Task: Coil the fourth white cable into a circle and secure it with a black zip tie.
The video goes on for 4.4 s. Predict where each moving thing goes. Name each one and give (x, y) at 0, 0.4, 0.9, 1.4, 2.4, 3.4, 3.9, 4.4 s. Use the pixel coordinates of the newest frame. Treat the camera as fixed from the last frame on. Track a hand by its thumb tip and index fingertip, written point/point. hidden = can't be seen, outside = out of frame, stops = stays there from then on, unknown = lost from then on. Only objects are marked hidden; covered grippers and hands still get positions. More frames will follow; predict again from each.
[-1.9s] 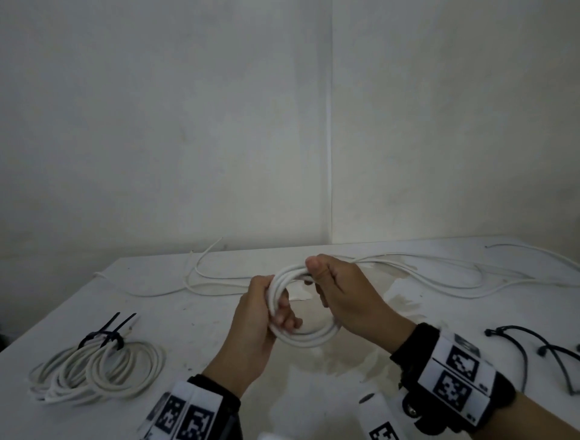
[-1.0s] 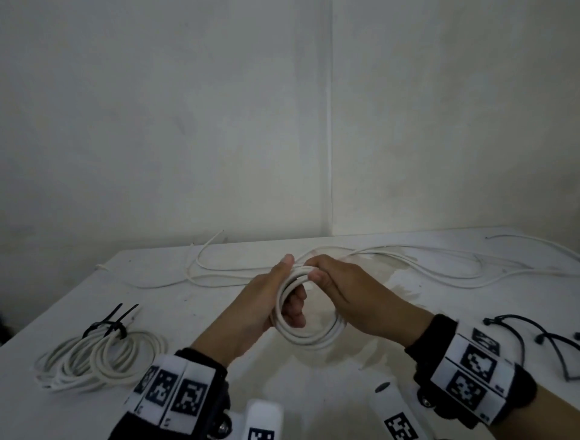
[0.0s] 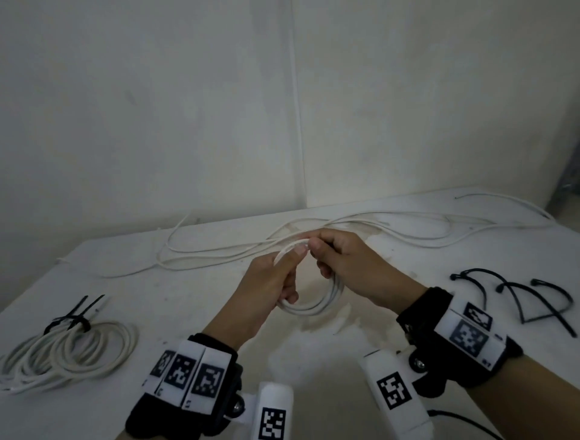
white cable (fourth): (308, 278) (369, 281) (386, 279) (367, 274) (251, 259) (262, 263) (270, 260) (275, 262)
black zip tie: (506, 284) (506, 284) (504, 276) (476, 252) (268, 259) (266, 247) (270, 242) (272, 238)
left hand: (306, 243)/(303, 270) (362, 249)/(359, 281) (377, 249)/(368, 270) (356, 244)/(347, 266) (241, 237)/(235, 233) (257, 239)/(261, 233) (261, 233)/(270, 231) (254, 232)/(275, 233)
right hand: (306, 236)/(290, 241) (380, 241)/(362, 248) (499, 282)/(505, 279) (478, 270)/(474, 256) (280, 267)/(279, 279) (272, 263)/(264, 255) (276, 243)/(276, 253) (278, 240)/(284, 258)

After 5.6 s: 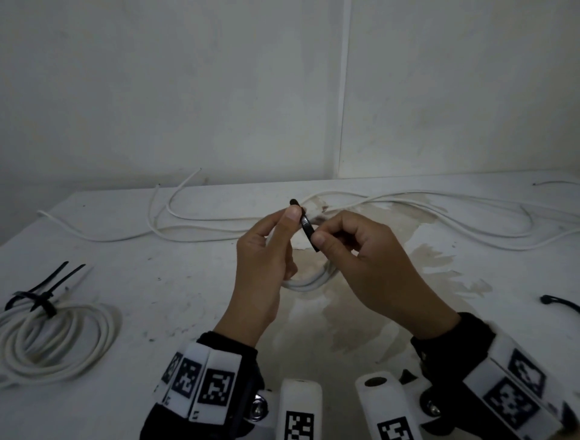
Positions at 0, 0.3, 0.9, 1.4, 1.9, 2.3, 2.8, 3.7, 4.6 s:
white cable (fourth): (306, 254) (310, 257) (327, 271) (337, 282) (343, 291) (350, 296) (327, 264) (351, 245) (281, 265)
black zip tie: (307, 228) (310, 226) (333, 243) (353, 228) (362, 222) (365, 224) (324, 194) (344, 177) (255, 198)
left hand: (299, 209)/(310, 211) (303, 211)/(312, 210) (336, 228)/(344, 233) (352, 246)/(359, 248) (354, 249)/(362, 257) (364, 254)/(371, 265) (329, 214)/(335, 226) (318, 215)/(339, 223) (246, 240)/(260, 257)
right hand: (310, 233)/(315, 242) (312, 229)/(315, 238) (329, 222)/(330, 234) (345, 201)/(348, 210) (349, 201)/(357, 213) (351, 203)/(359, 214) (347, 207)/(320, 224) (360, 191)/(353, 221) (305, 240)/(292, 205)

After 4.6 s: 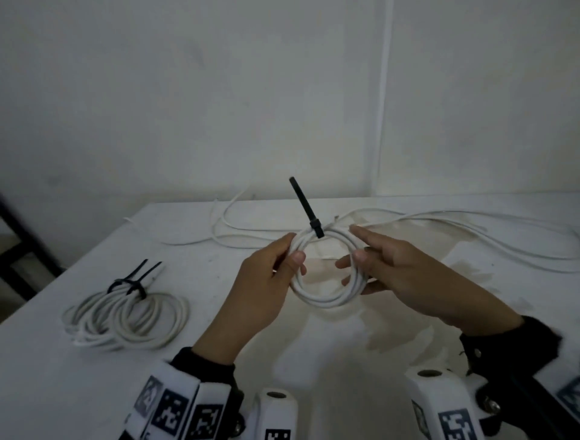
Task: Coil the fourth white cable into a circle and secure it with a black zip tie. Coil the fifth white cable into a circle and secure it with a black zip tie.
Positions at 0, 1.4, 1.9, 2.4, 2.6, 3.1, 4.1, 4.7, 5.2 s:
white cable (fourth): (328, 268) (167, 327) (158, 317) stops
black zip tie: (309, 212) (178, 295) (174, 287) stops
white cable (fifth): (381, 223) (381, 223) (381, 223) (347, 228) (351, 216) (399, 166) (477, 189) (379, 304) (316, 305)
left hand: (301, 246)/(312, 260) (174, 277)/(166, 269) (253, 245)/(247, 234) (260, 249)/(260, 241) (262, 243)/(262, 244) (239, 209)/(234, 223) (259, 224)/(260, 248) (248, 188)/(271, 200) (299, 224)/(323, 255)
right hand: (349, 248)/(338, 219) (306, 303)/(316, 269) (331, 257)/(340, 232) (351, 241)/(349, 239) (356, 226)/(354, 231) (430, 174)/(420, 181) (473, 182)/(460, 188) (395, 261)/(380, 271) (323, 225)/(327, 237)

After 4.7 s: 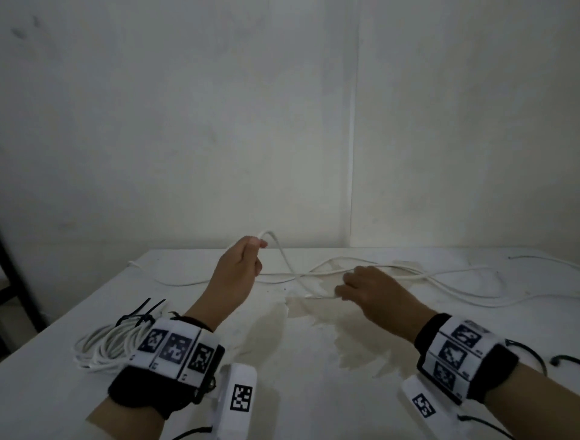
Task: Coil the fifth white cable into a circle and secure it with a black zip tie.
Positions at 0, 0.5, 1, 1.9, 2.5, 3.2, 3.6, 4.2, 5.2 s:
white cable (fifth): (331, 297) (299, 294) (293, 287) (301, 281) (312, 284) (308, 287) (306, 289) (314, 293) (313, 279)
left hand: (252, 236)/(268, 244) (286, 261)/(303, 284) (288, 251)/(303, 276) (294, 251)/(300, 260) (275, 255)/(289, 276) (308, 277)/(300, 286) (293, 274)/(286, 281) (297, 273)/(296, 297) (293, 260)/(300, 283)
right hand: (355, 291)/(345, 299) (303, 261)/(306, 271) (299, 252)/(301, 272) (311, 250)/(305, 267) (318, 252)/(320, 273) (319, 254)/(318, 268) (321, 260)/(323, 272) (327, 262)/(329, 274) (328, 249)/(329, 259)

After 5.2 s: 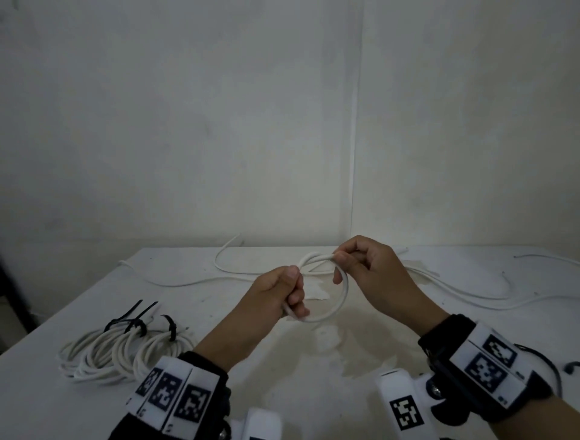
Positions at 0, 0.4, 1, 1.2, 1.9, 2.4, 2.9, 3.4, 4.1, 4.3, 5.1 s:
white cable (fifth): (317, 287) (304, 288) (251, 263) (245, 260) (281, 294) (299, 302) (265, 263) (229, 249) (303, 310) (308, 312) (306, 294)
left hand: (294, 264)/(302, 290) (283, 255)/(286, 284) (222, 240)/(225, 262) (219, 236)/(222, 256) (275, 258)/(285, 289) (288, 258)/(296, 293) (236, 233)/(236, 256) (198, 224)/(204, 244) (299, 271)/(304, 297) (302, 266)/(307, 302) (284, 251)/(284, 287)
right hand: (332, 251)/(334, 263) (329, 256)/(335, 264) (352, 259)/(345, 260) (330, 287)/(320, 291) (282, 282)/(282, 279) (294, 260)/(290, 260) (328, 248)/(311, 249) (310, 319)/(296, 300) (292, 291)/(307, 288) (310, 263)/(313, 270) (306, 275)/(311, 286)

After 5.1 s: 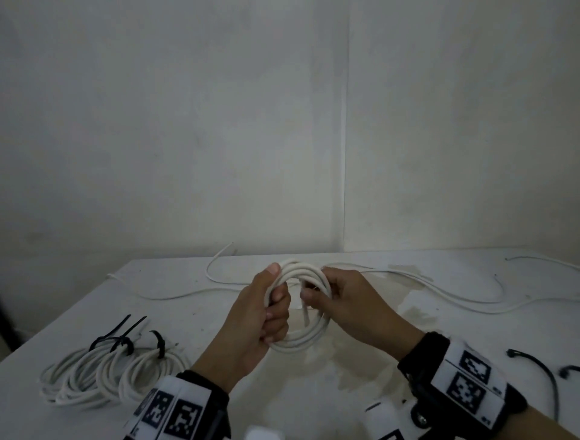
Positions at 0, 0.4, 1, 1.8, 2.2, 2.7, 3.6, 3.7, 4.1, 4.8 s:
white cable (fifth): (298, 307) (302, 306) (307, 307) (306, 315) (314, 330) (327, 323) (357, 330) (357, 328) (355, 323) (358, 306)
left hand: (275, 263)/(274, 301) (274, 263)/(276, 299) (277, 265)/(283, 300) (276, 267)/(276, 307) (291, 272)/(306, 314) (301, 276)/(306, 310) (329, 282)/(351, 317) (328, 282)/(352, 314) (318, 281)/(339, 312) (317, 301)/(341, 303)
right hand: (297, 286)/(303, 298) (307, 287)/(301, 297) (333, 243)/(308, 289) (314, 255)/(307, 300) (313, 264)/(322, 308) (332, 262)/(325, 298) (366, 259)/(367, 295) (363, 260)/(371, 296) (372, 264)/(375, 292) (381, 262)/(365, 273)

